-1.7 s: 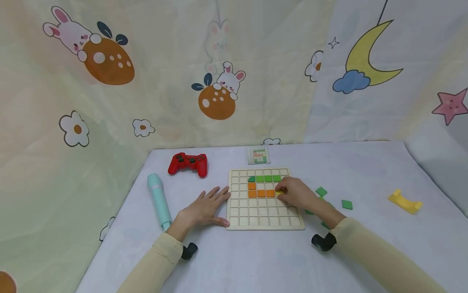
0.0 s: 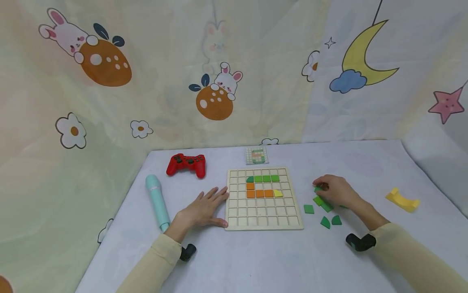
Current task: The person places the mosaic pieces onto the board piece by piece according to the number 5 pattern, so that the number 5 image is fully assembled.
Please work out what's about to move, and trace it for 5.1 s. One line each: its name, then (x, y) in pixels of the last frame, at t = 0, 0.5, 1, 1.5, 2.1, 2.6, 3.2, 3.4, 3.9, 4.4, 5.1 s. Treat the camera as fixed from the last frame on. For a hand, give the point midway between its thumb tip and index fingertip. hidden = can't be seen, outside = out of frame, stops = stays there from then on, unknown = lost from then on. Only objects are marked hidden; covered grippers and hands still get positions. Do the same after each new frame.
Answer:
green square tile: (317, 190) (294, 197) (283, 198) (278, 200) stops
green square tile: (345, 203) (345, 203) (345, 203) (345, 203) (345, 203) (345, 203) (344, 203) (343, 201) (309, 196) (283, 206) (281, 210)
right hand: (317, 190) (293, 198) (283, 201) (278, 204) (289, 198) (338, 198) (348, 204) (345, 203) (312, 197) (285, 207) (283, 212)

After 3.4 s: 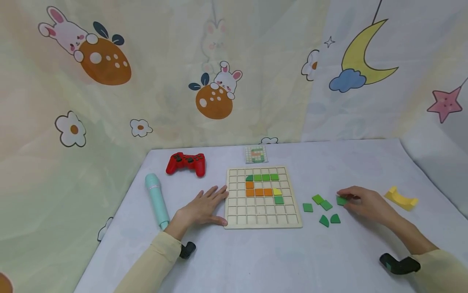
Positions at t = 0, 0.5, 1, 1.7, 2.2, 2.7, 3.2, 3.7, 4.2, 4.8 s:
green square tile: (341, 200) (308, 195) (282, 205) (281, 208) stops
green square tile: (326, 205) (326, 205) (326, 205) (326, 205) (326, 205) (326, 205) (326, 205) (327, 204) (317, 195) (274, 212)
right hand: (344, 201) (311, 195) (284, 206) (283, 210) (283, 210) (303, 198) (325, 196) (326, 204) (314, 199) (272, 214)

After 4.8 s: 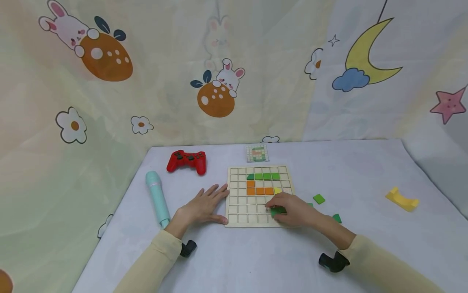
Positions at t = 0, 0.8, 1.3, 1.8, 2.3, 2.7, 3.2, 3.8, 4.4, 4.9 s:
green square tile: (310, 204) (310, 204) (310, 204) (310, 204) (310, 204) (309, 207) (307, 206) (267, 216) (263, 218) (263, 218)
right hand: (273, 214) (270, 221) (271, 222) (271, 221) (304, 209) (312, 209) (309, 207) (269, 218) (263, 220) (264, 220)

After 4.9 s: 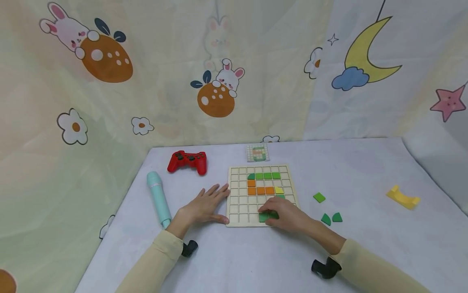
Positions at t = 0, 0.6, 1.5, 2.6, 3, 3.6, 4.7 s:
green quarter-circle tile: (337, 217) (337, 217) (336, 217) (327, 211) (271, 210) (253, 215) (253, 216)
right hand: (265, 219) (315, 207) (332, 219) (326, 212) (271, 213) (251, 219) (255, 216)

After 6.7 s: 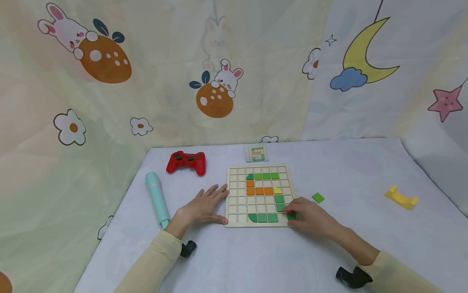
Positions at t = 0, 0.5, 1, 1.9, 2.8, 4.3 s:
green quarter-circle tile: (291, 215) (283, 216) (282, 216) (282, 217) (282, 217) hidden
light green square tile: (318, 198) (318, 198) (318, 198) (318, 198) (318, 197) (253, 208)
right hand: (289, 220) (280, 221) (278, 221) (293, 211) (321, 200) (252, 210)

